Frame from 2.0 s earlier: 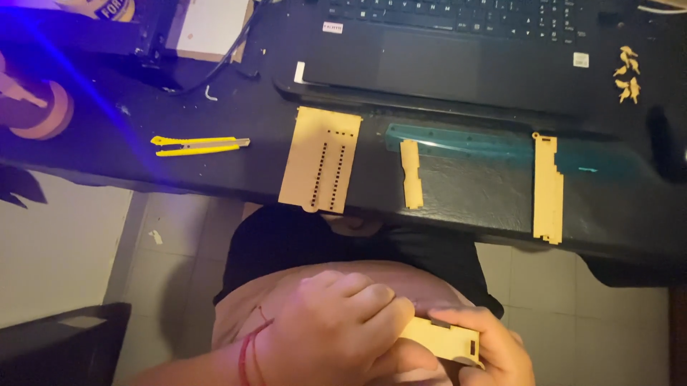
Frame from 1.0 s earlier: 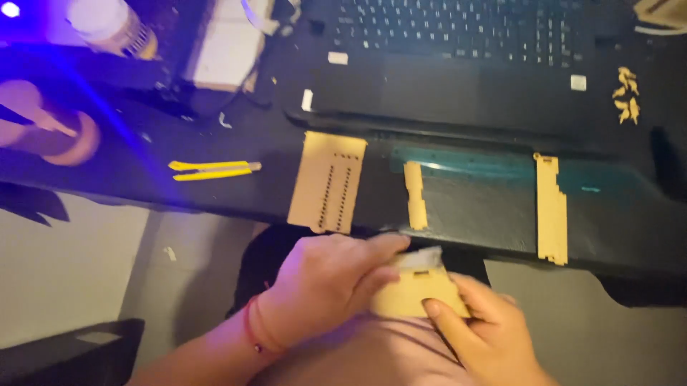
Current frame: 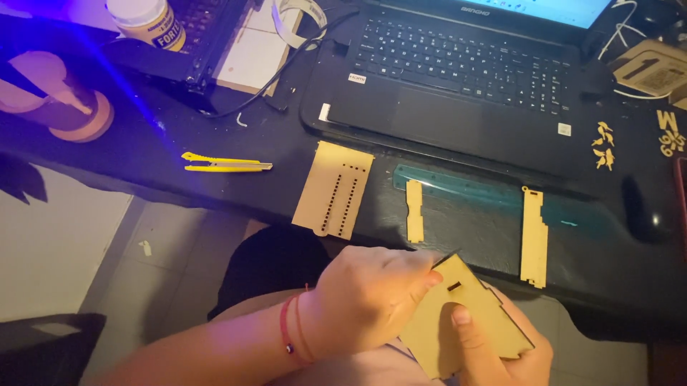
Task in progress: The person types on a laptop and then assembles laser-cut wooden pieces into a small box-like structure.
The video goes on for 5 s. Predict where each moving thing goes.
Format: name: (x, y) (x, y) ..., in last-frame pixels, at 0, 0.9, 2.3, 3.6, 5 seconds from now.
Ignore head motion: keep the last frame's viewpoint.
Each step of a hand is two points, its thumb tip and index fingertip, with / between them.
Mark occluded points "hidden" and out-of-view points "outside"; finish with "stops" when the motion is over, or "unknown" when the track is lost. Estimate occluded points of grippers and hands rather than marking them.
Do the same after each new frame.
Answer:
wide wooden panel with two slots: (462, 318) (476, 302) (478, 303) (526, 313) (492, 231)
long wooden side strip with ring: (442, 259) (448, 253) (433, 279) (513, 277) (510, 242)
left hand: (435, 279)/(437, 265) (435, 267)/(421, 275) (435, 294)/(392, 283) (435, 298)/(454, 240) (469, 243)/(473, 234)
right hand: (457, 307)/(461, 287) (473, 294)/(482, 280) (483, 285)/(486, 290) (544, 298)/(553, 278) (493, 246)/(491, 239)

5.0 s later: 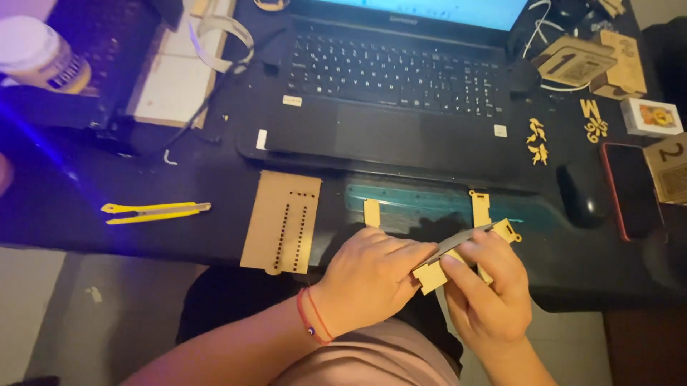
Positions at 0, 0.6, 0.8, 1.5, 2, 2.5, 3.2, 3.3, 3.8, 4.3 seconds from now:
wide wooden panel with two slots: (449, 249) (443, 244) (442, 241) (442, 241) (506, 330) (524, 380) (466, 383) (463, 383) outside outside
long wooden side strip with ring: (467, 258) (463, 260) (463, 260) (463, 259) (531, 305) (538, 352) (472, 341) (470, 341) (479, 358) hidden
left hand: (428, 264)/(432, 253) (410, 257)/(406, 260) (409, 253)/(404, 259) (406, 256)/(398, 269) (496, 360)/(544, 354) (490, 325)/(513, 330) (440, 340)/(454, 339) (446, 344)/(450, 338) (443, 355)/(461, 346) (445, 374)/(453, 338)
right hand: (452, 263)/(448, 258) (447, 281)/(431, 278) (449, 284)/(431, 277) (439, 283)/(422, 276) (564, 348)/(581, 327) (547, 363)/(560, 362) (508, 377)/(514, 338) (510, 385)/(504, 343) outside/(535, 381) outside/(526, 378)

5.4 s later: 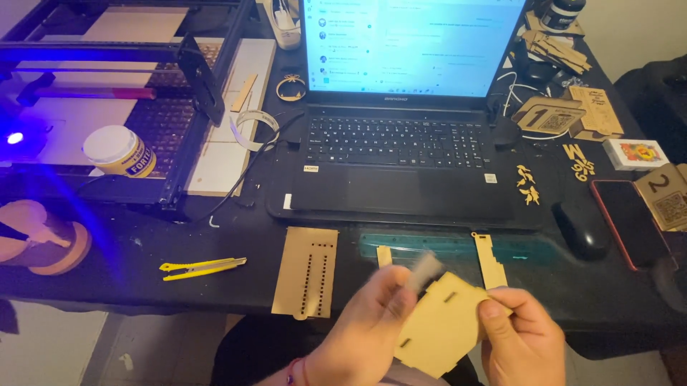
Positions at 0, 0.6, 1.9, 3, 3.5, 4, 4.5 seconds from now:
wide wooden panel with two slots: (440, 325) (456, 346) (455, 343) hidden (413, 365) (290, 374) (174, 383)
long wooden side strip with ring: (419, 277) (427, 301) (369, 268) (361, 278) stops
yellow utility knife: (202, 268) (202, 268) (202, 268) (202, 268) (202, 268) (202, 268) (185, 282)
left hand: (412, 292)/(414, 306) (423, 308)/(431, 320) (372, 277)/(377, 250) (424, 342)/(414, 366) (396, 356)/(393, 358) outside/(322, 369) (151, 383)/(153, 377)
right hand: (485, 303)/(486, 296) (508, 317)/(510, 306) (501, 317)/(494, 314) unknown

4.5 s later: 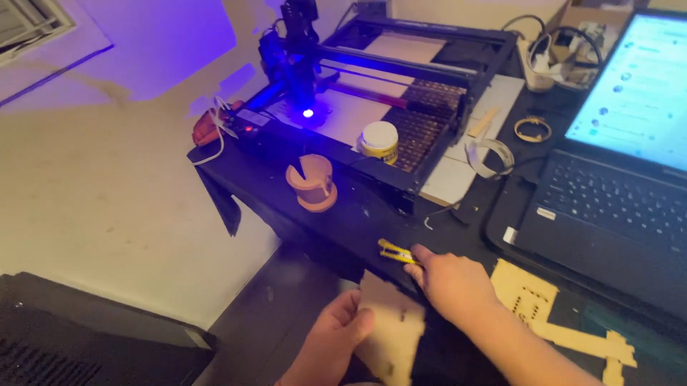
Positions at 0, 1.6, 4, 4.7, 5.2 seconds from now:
wide wooden panel with two slots: (389, 327) outside hidden outside outside
yellow utility knife: (401, 254) outside outside outside outside
left hand: (373, 317)/(376, 313) outside/(566, 375) unknown
right hand: (407, 269)/(419, 259) outside outside outside outside

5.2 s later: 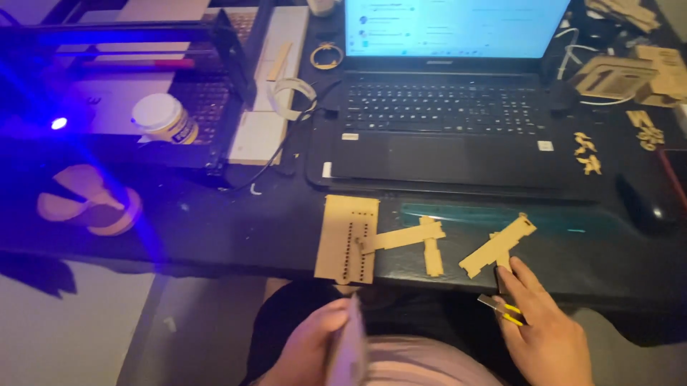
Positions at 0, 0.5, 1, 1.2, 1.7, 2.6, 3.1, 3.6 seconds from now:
wide wooden panel with two slots: (349, 345) (456, 382) outside outside outside outside outside outside
yellow utility knife: (508, 312) (518, 350) (463, 334) hidden hidden (446, 365) (450, 370) hidden
left hand: (345, 317)/(361, 314) (437, 368)/(446, 364) outside outside outside outside outside outside
right hand: (501, 309)/(503, 268) (507, 356)/(497, 334) outside/(464, 374) outside outside outside outside outside

